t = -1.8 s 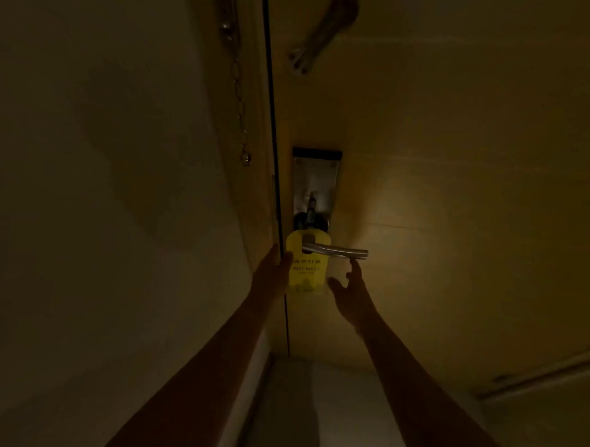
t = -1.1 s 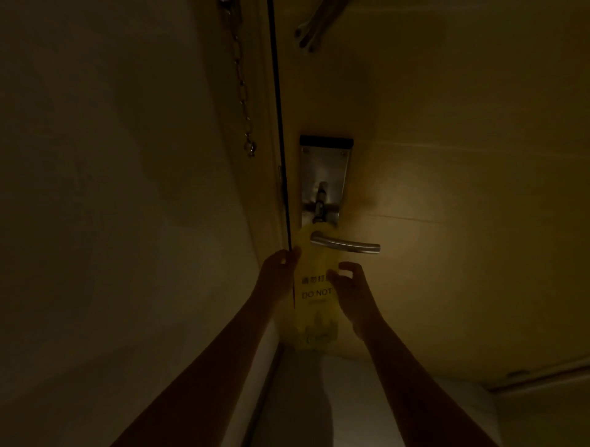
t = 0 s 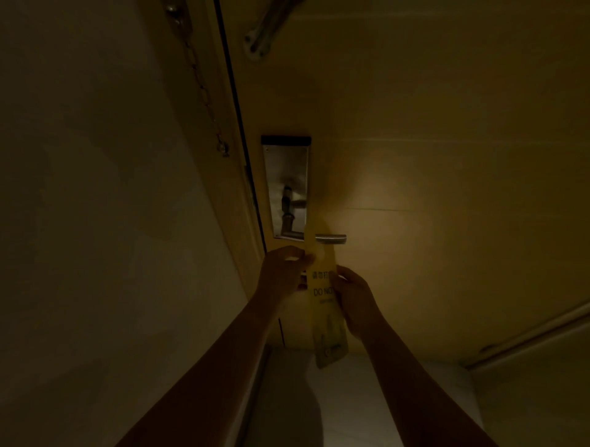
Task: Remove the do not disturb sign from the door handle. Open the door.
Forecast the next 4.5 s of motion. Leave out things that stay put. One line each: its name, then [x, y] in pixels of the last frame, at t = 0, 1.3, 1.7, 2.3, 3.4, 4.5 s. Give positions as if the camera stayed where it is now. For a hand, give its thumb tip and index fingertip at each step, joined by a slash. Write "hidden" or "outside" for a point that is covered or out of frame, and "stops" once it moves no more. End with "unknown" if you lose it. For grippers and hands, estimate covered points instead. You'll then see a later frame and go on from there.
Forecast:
yellow do not disturb sign: [324, 293] [274, 251] [258, 243] [248, 261] outside outside
wooden room door: [396, 184] [396, 184] [382, 169] [376, 175] [494, 233] hidden
silver lever door handle: [318, 238] [317, 236] [307, 243] [303, 252] [338, 413] hidden
left hand: [315, 255]/[312, 259] [258, 251]/[258, 221] [243, 243]/[239, 215] [232, 260]/[229, 233] outside unknown
right hand: [331, 276]/[323, 270] [320, 222]/[316, 225] [292, 241]/[298, 239] [289, 261]/[296, 249] [315, 434]/outside unknown

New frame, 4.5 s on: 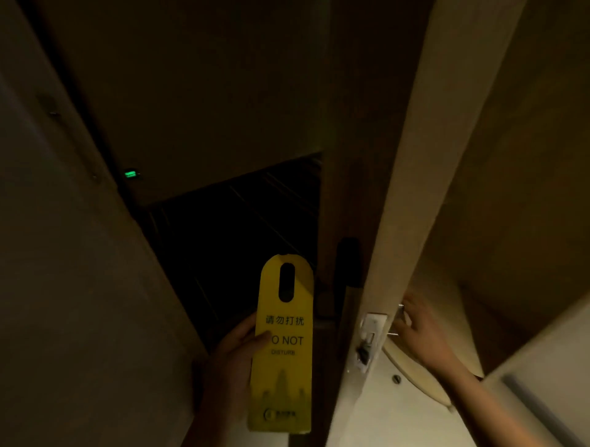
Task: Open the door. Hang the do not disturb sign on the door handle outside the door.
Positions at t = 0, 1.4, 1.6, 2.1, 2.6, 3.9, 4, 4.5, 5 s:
yellow do not disturb sign: [283, 343] [484, 306] [486, 302] [477, 290] [462, 306] [460, 312] [460, 311] [474, 319] [489, 335]
wooden room door: [378, 184] [476, 175] [481, 175] [476, 174] [467, 214] stops
left hand: [270, 337]/[270, 312] [481, 293]/[491, 281] [485, 287]/[493, 276] [475, 275]/[484, 266] [459, 290]/[470, 284] [455, 295]/[468, 296] [456, 295]/[468, 296] [471, 302]/[483, 300] [481, 318]/[491, 316]
right hand: [392, 315]/[381, 300] outside outside outside outside [473, 297]/[479, 292] [471, 295]/[477, 289] [494, 307]/[499, 299] [517, 330]/[519, 323]

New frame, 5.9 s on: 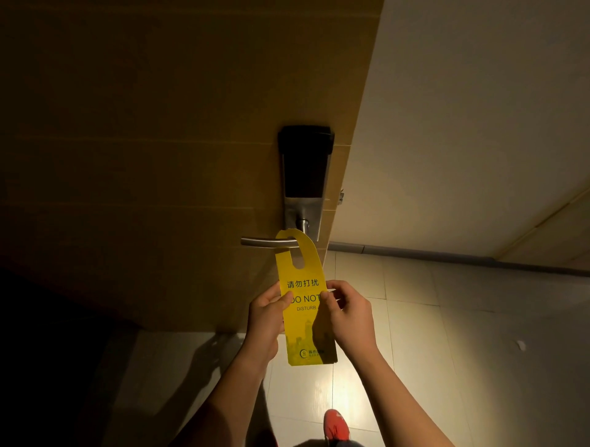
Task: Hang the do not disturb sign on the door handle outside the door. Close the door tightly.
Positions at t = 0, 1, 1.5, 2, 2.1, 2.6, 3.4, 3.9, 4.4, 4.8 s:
yellow do not disturb sign: [305, 299] [304, 266] [305, 254] [304, 261] [304, 261] [304, 261] hidden hidden hidden hidden
wooden room door: [184, 161] [184, 161] [184, 161] [170, 150] [165, 156] [155, 162] [65, 267] outside outside outside
left hand: [291, 293]/[293, 282] [282, 257]/[292, 264] [285, 243]/[287, 256] [273, 251]/[257, 230] [303, 243]/[289, 222] [317, 279]/[298, 260] outside outside unknown
right hand: [324, 290]/[322, 285] [322, 263]/[321, 269] [336, 243]/[332, 244] [350, 149]/[328, 154] [352, 152]/[330, 153] [354, 198]/[332, 189] outside outside unknown

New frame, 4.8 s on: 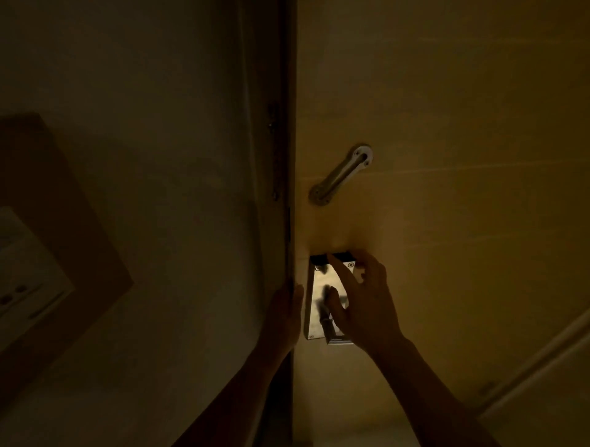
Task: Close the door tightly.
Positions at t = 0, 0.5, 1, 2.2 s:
wooden room door: [424, 226] [406, 198] [396, 192] [402, 196]
left hand: [301, 289]/[307, 292] [298, 232]/[257, 212] [298, 212]/[263, 196] [303, 208]/[269, 199]
right hand: [331, 288]/[334, 257] [348, 216]/[363, 183] [338, 203]/[353, 172] [338, 193]/[351, 167]

